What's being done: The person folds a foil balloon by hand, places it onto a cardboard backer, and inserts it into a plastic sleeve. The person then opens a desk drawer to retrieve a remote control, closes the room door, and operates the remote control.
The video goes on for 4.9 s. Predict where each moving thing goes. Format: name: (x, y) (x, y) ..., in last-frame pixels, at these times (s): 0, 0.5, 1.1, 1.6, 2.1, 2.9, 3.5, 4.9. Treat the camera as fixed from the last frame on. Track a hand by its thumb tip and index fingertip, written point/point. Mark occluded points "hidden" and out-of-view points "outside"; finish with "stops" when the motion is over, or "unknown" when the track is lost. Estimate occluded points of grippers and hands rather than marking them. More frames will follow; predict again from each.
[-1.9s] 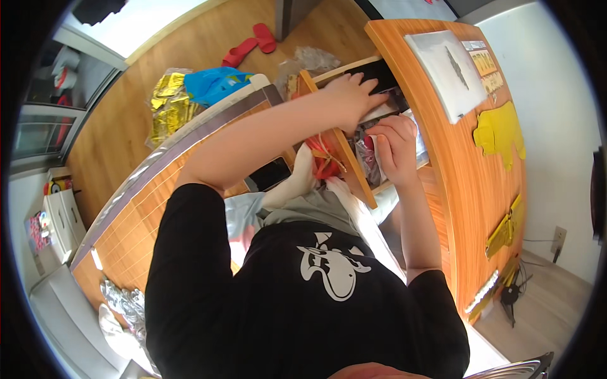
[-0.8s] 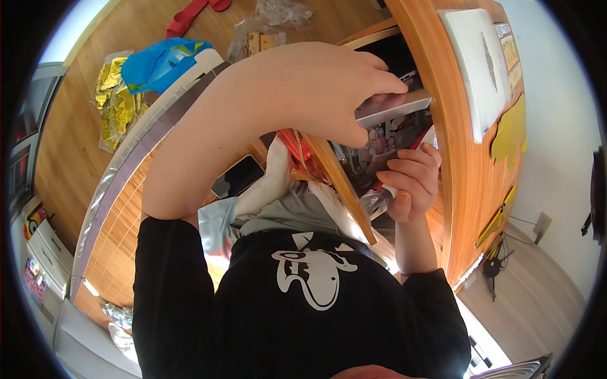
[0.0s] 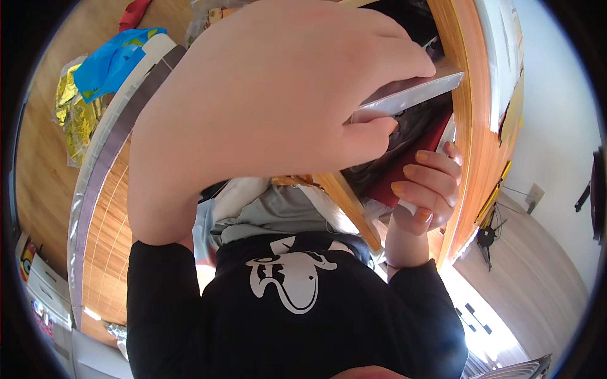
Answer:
stack of plastic packets and red booklet: (413, 166) (425, 166) (431, 134) (393, 143) (403, 142) (424, 155) (428, 149) (444, 148)
flat white-edged box: (408, 95) (447, 70) (432, 90) (392, 113) (419, 100) hidden hidden (422, 42)
left hand: (351, 136)/(412, 76) (374, 112)/(425, 59) (350, 128)/(416, 73) (336, 154)/(403, 94) (393, 126)/(434, 78) (373, 151)/(432, 131) (360, 146)/(414, 123) (343, 126)/(418, 96)
right hand: (425, 211)/(392, 186) (429, 220)/(394, 195) (366, 185)/(364, 163) (379, 190)/(397, 172) (365, 176)/(387, 151) (344, 178)/(380, 129) (380, 171)/(418, 121) (416, 174)/(440, 142)

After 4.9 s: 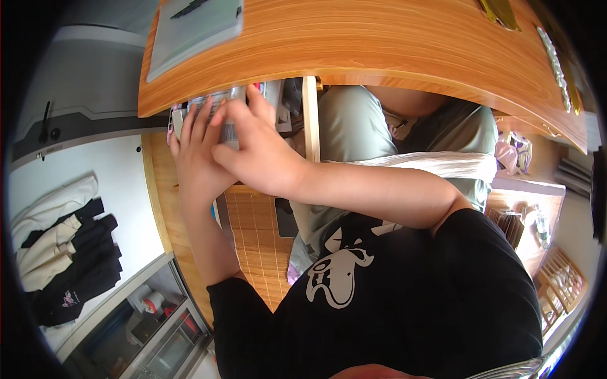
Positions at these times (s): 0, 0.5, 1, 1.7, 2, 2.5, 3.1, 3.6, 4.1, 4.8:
white remote control: hidden hidden hidden (280, 115) (304, 121) (362, 135) (356, 141) (282, 44) (192, 9) (208, 49)
wooden desk drawer: (285, 128) (285, 128) (285, 128) (285, 128) (285, 128) (285, 128) (285, 128) (285, 128) (224, 151) (212, 117)
stack of plastic packets and red booklet: (228, 112) (230, 124) (231, 127) (229, 125) (235, 124) (250, 119) (250, 119) (250, 119) (250, 119) hidden
flat white-edged box: (177, 123) (177, 121) (177, 124) (177, 122) (181, 123) (196, 128) (213, 133) (212, 121) (201, 132) hidden
left hand: (241, 150)/(223, 104) (237, 162)/(223, 104) (242, 160)/(225, 105) (239, 157)/(224, 104) (253, 156)/(229, 102) (244, 137)/(232, 103) (243, 155)/(202, 109) (237, 125)/(207, 89) (241, 166)/(203, 164) (223, 108)/(179, 113)
right hand: (221, 152)/(219, 119) (295, 120)/(285, 106) (291, 113)/(271, 79) (283, 127)/(271, 89) (319, 136)/(310, 94) (391, 113)/(363, 136) (396, 124)/(353, 146) (322, 75)/(309, 62) (194, 14)/outside (221, 50)/(229, 24)

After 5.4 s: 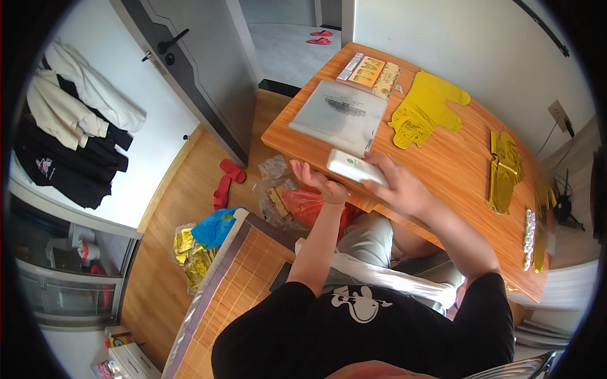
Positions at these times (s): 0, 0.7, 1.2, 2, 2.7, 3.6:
white remote control: (358, 170) (401, 181) (407, 187) (397, 193) (399, 181) (453, 168)
gray room door: (204, 57) (204, 57) (210, 63) (226, 48) outside outside
left hand: (329, 184)/(304, 160) (248, 143)/(232, 137) (172, 74)/(156, 89) (224, 58)/(205, 65) (285, 14)/(266, 18) outside
right hand: (369, 184)/(372, 160) (403, 198)/(411, 178) (409, 205)/(408, 186) (398, 208)/(403, 185) (402, 204)/(405, 182) (468, 179)/(449, 155)

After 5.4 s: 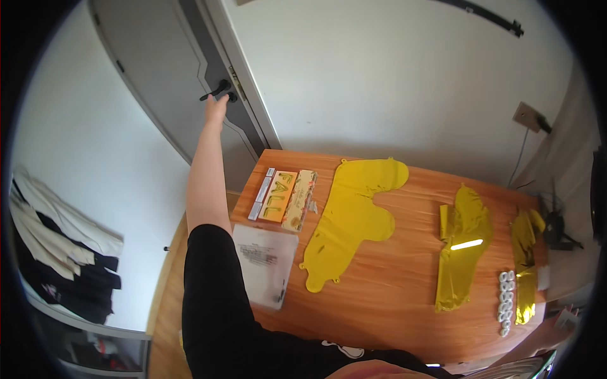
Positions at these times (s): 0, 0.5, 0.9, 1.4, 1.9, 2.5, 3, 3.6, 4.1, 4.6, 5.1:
gray room door: (175, 81) (190, 80) (195, 84) (206, 113) stops
left hand: (228, 96)/(211, 94) (218, 88)/(211, 95) (225, 90)/(219, 98) (295, 113)/(294, 85) outside (330, 360)/(340, 346) (325, 345)/(328, 338) (329, 351)/(333, 344) (340, 359)/(346, 352) (347, 361)/(356, 351) (345, 358)/(353, 347)

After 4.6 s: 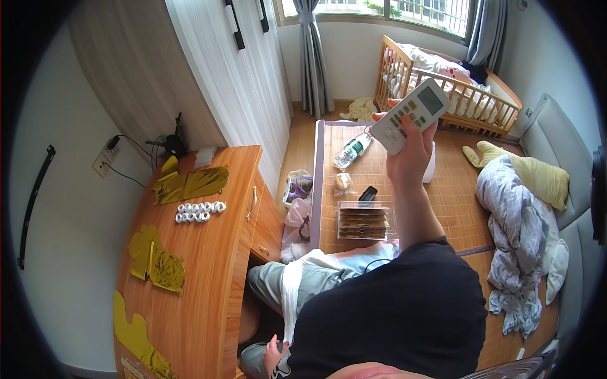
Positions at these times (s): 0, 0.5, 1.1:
white remote control: (410, 117) (407, 116) (350, 139)
right hand: (408, 116)/(418, 98) (403, 116)/(414, 96) (346, 145)/(353, 119)

